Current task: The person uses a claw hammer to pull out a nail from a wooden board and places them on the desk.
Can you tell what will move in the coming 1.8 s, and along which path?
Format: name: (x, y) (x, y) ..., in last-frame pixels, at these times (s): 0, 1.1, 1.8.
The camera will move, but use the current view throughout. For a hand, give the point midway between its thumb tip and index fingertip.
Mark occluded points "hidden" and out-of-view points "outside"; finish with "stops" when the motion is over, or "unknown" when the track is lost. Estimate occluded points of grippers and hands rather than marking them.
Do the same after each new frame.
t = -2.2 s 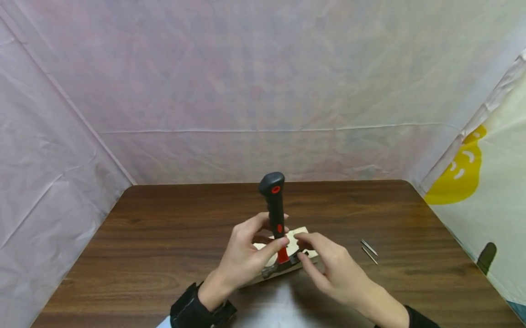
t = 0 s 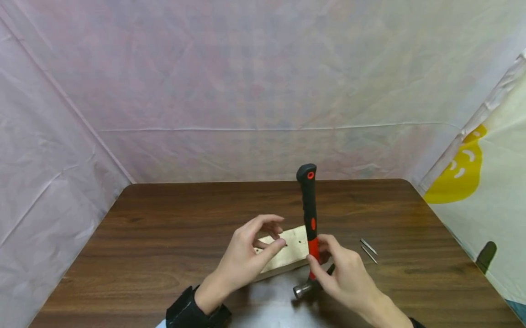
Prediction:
claw hammer with red and black handle: (311, 233) (342, 228) (340, 230)
left hand: (281, 231) (242, 226) (241, 228)
right hand: (307, 248) (339, 245) (340, 246)

